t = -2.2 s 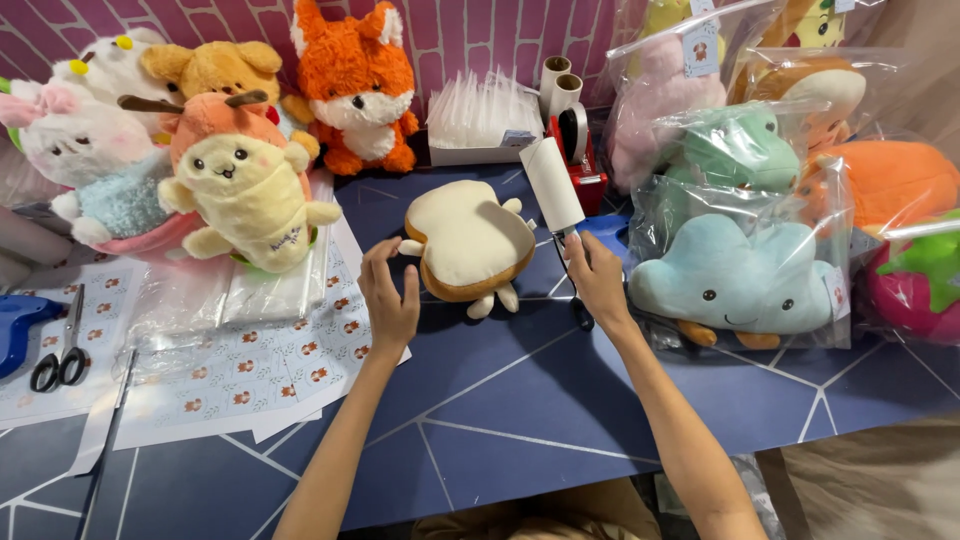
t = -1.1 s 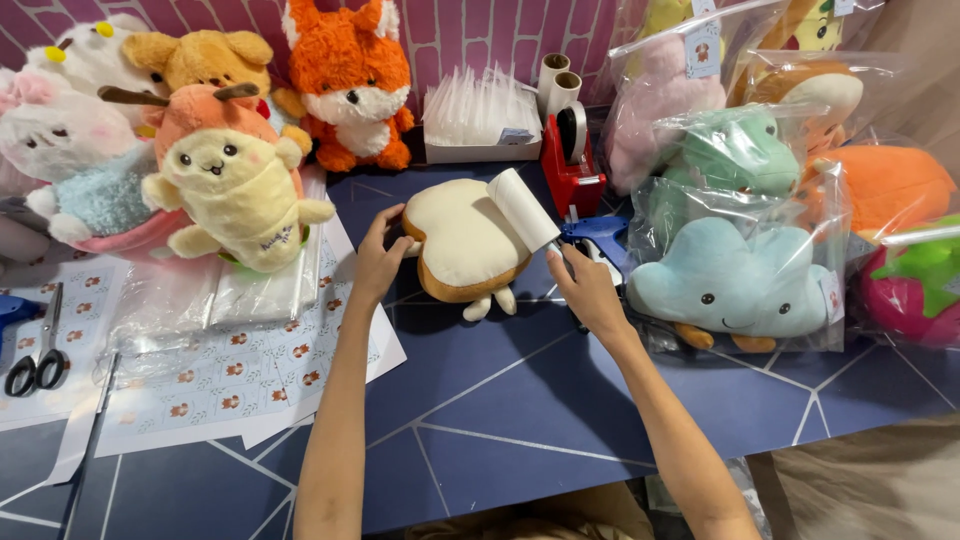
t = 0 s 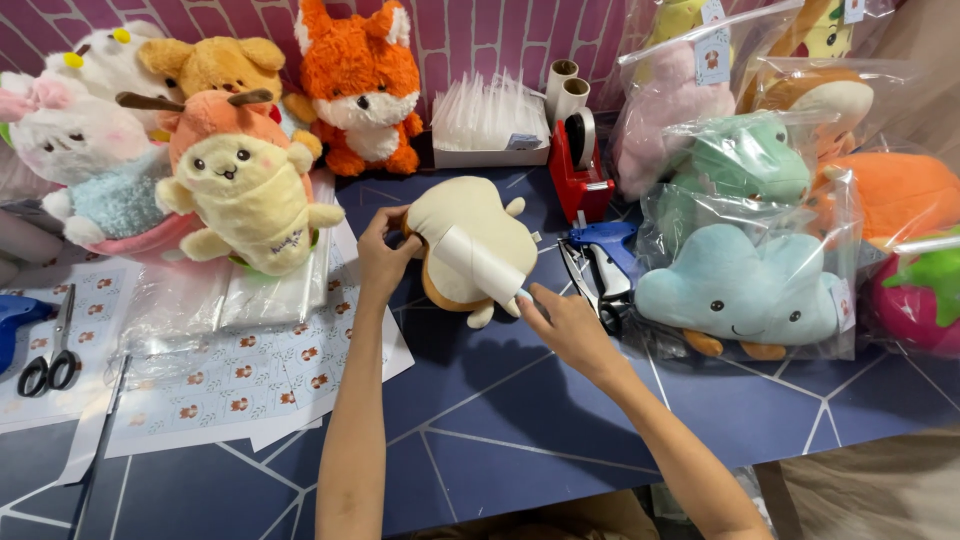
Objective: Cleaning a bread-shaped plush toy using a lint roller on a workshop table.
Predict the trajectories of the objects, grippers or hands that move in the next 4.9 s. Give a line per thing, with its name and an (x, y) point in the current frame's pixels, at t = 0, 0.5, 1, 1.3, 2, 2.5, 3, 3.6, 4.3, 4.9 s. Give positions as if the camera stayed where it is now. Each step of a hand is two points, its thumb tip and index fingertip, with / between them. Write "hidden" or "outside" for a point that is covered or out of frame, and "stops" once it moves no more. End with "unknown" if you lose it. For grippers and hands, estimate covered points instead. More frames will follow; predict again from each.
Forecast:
bread-shaped plush toy: (470, 241) (460, 229) (458, 229) (458, 231) (463, 229) (459, 229) (450, 238) (454, 232) (455, 227) (453, 223)
white lint roller with blue handle: (483, 267) (500, 246) (474, 276) (529, 222) (508, 246) (514, 238) (517, 235) (511, 242) (464, 281) (469, 277)
left hand: (417, 237)/(411, 209) (411, 238)/(408, 188) (413, 251)/(410, 189) (411, 247)/(409, 188) (412, 244)/(410, 198) (412, 245)/(410, 201) (405, 250)/(399, 218) (400, 244)/(405, 206) (397, 243)/(400, 204) (398, 245)/(395, 213)
right hand: (518, 301)/(529, 296) (523, 287)/(525, 290) (508, 309)/(519, 304) (550, 267)/(552, 279) (530, 289)/(538, 293) (531, 284)/(539, 284) (535, 284)/(541, 290) (530, 289)/(536, 291) (496, 316)/(512, 310) (503, 309)/(520, 307)

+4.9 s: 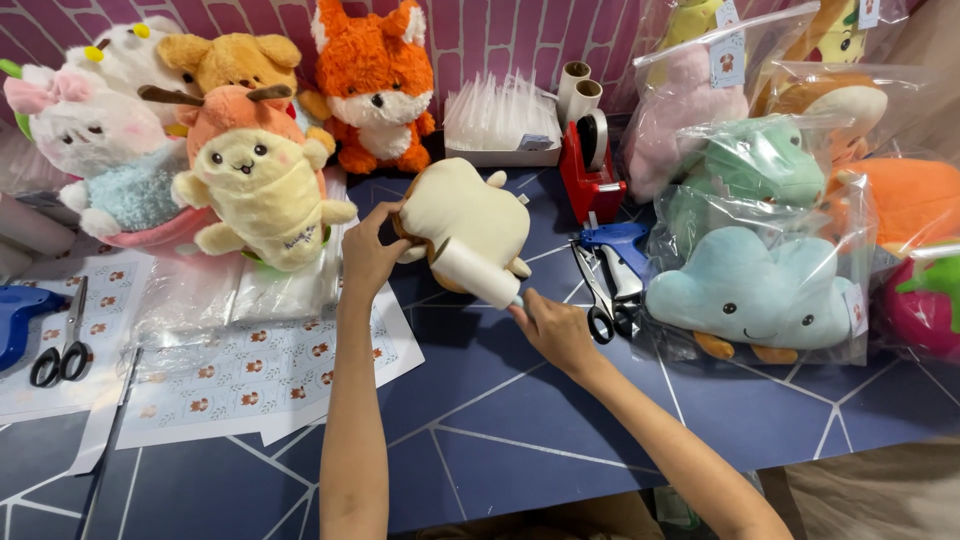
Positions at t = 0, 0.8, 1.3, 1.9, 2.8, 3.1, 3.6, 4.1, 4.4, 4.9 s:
white lint roller with blue handle: (478, 276) (480, 268) (519, 232) (492, 257) (485, 263) (488, 261) (481, 269) (473, 279) (525, 230) (511, 240)
left hand: (408, 243)/(406, 211) (408, 244)/(404, 215) (414, 243)/(409, 215) (412, 238)/(414, 189) (413, 236)/(418, 205) stops
right hand: (512, 309)/(529, 307) (512, 302)/(530, 302) (534, 279)/(548, 288) (518, 296)/(535, 293) (515, 298)/(531, 296) (516, 298)/(533, 298) (515, 302)/(531, 301) (508, 306)/(525, 305) (537, 277)/(549, 287) (528, 285)/(543, 285)

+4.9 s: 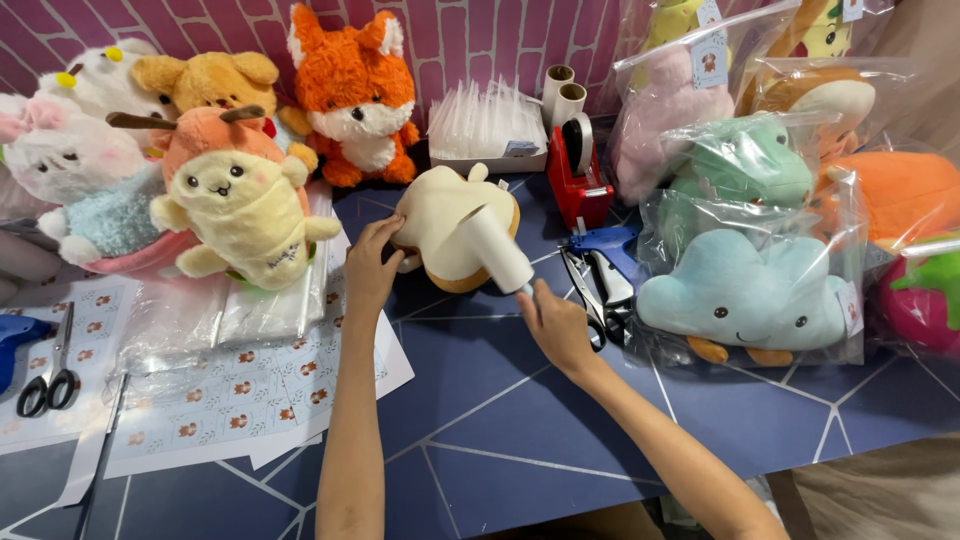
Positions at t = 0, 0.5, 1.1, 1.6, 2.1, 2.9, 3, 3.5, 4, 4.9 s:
white lint roller with blue handle: (498, 252) (505, 251) (480, 277) (482, 274) (509, 250) (525, 242) (524, 242) (490, 272) (484, 281) (488, 268)
left hand: (402, 251)/(405, 220) (394, 250)/(403, 228) (395, 253)/(406, 230) (396, 251)/(407, 228) (403, 248)/(414, 228) (421, 248)/(394, 215) (420, 251)/(392, 217) (405, 245)/(383, 208) (400, 244)/(382, 214) (410, 241)/(399, 209)
right hand: (517, 298)/(533, 297) (524, 295)/(538, 299) (509, 313)/(522, 311) (512, 311)/(524, 305) (535, 293)/(549, 292) (548, 285)/(559, 293) (546, 286)/(558, 288) (523, 309)/(534, 304) stops

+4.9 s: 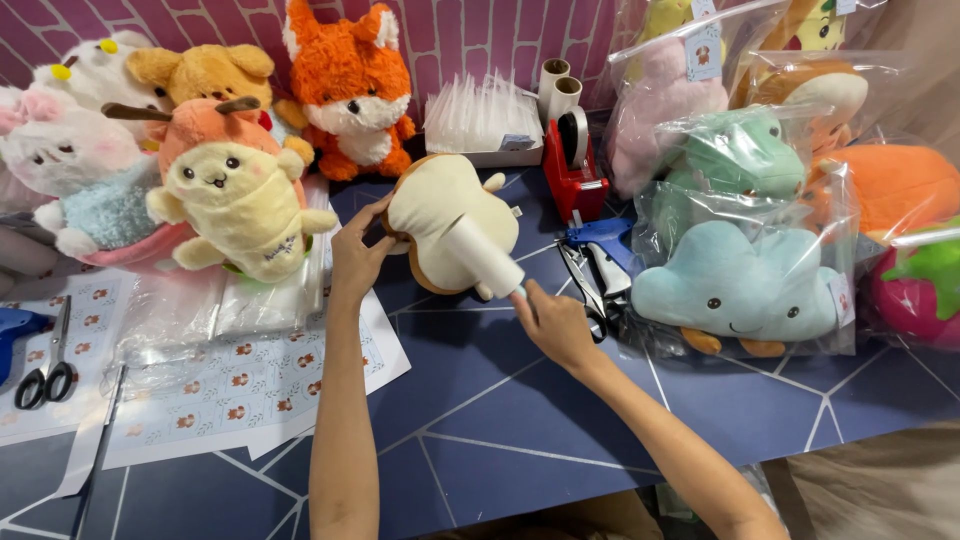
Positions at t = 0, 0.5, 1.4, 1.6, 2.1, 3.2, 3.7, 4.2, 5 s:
bread-shaped plush toy: (451, 222) (455, 223) (467, 233) (474, 232) (475, 233) (475, 231) (477, 232) (484, 231) (472, 232)
white lint roller with blue handle: (485, 258) (496, 249) (533, 219) (485, 261) (502, 241) (527, 217) (530, 213) (537, 205) (480, 232)
left hand: (408, 231)/(396, 199) (408, 233)/(400, 199) (428, 242)/(424, 201) (427, 240)/(428, 201) (427, 241)/(430, 201) (425, 238)/(434, 197) (438, 236)/(440, 197) (443, 237)/(447, 197) (430, 226)/(434, 194)
right hand: (512, 298)/(527, 299) (513, 293)/(528, 298) (547, 266)/(551, 275) (513, 298)/(527, 299) (522, 286)/(531, 290) (535, 266)/(536, 292) (544, 260)/(544, 282) (549, 254)/(546, 276) (510, 277)/(515, 282)

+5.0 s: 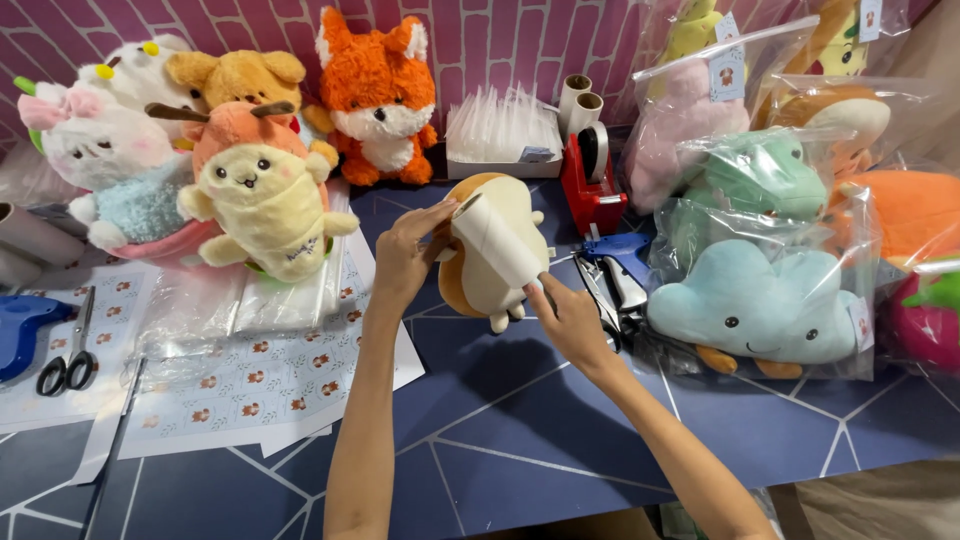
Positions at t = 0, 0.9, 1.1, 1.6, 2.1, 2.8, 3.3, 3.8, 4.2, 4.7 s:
bread-shaped plush toy: (494, 243) (500, 214) (500, 215) (497, 215) (495, 214) (502, 214) (491, 215) (483, 212) (493, 213) (495, 215)
white lint roller with blue handle: (499, 243) (554, 211) (519, 230) (540, 217) (545, 217) (562, 217) (554, 217) (547, 219) (555, 214) (541, 219)
left hand: (451, 235)/(458, 204) (475, 234)/(484, 202) (471, 235)/(479, 200) (456, 236)/(471, 207) (462, 238)/(469, 210) (460, 237)/(476, 208) (448, 239)/(455, 209) (444, 235)/(448, 204) (461, 239)/(464, 208) (460, 239)/(467, 209)
right hand: (528, 288)/(532, 294) (566, 262)/(563, 264) (541, 277)/(550, 272) (552, 266)/(553, 276) (556, 265)/(539, 293) (567, 261)/(548, 288) (559, 259)/(544, 288) (552, 266)/(537, 297) stops

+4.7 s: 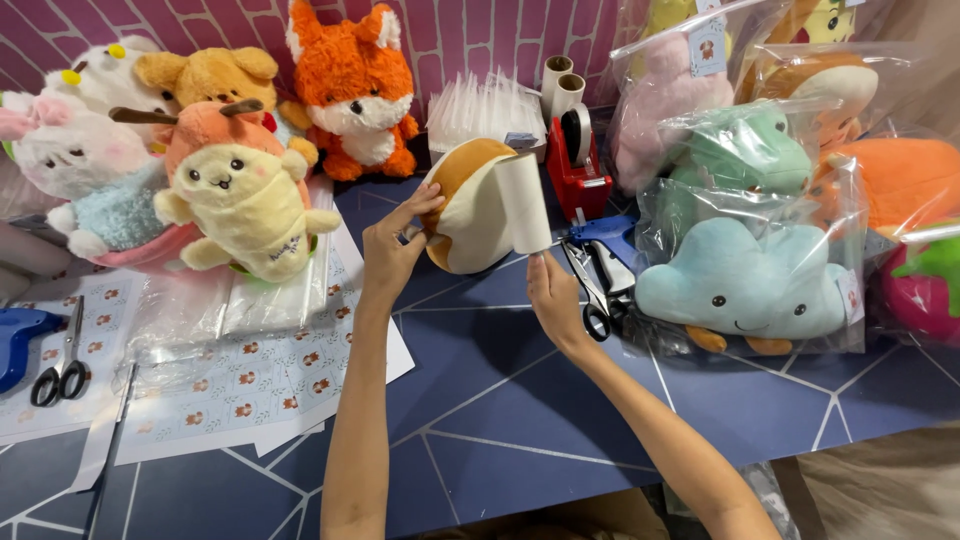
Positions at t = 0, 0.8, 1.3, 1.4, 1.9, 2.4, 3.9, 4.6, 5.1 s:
left hand: (441, 231)/(445, 200) (436, 231)/(444, 201) (436, 232)/(442, 202) (439, 232)/(445, 203) (443, 232)/(444, 202) (436, 231)/(444, 202) (430, 232)/(428, 203) stops
right hand: (535, 253)/(527, 282) (540, 251)/(526, 269) (540, 247)/(531, 274) (545, 246)/(533, 273) (539, 247)/(532, 263) (537, 245)/(534, 247) (540, 245)/(539, 264) (543, 247)/(538, 246) (539, 251)/(540, 269)

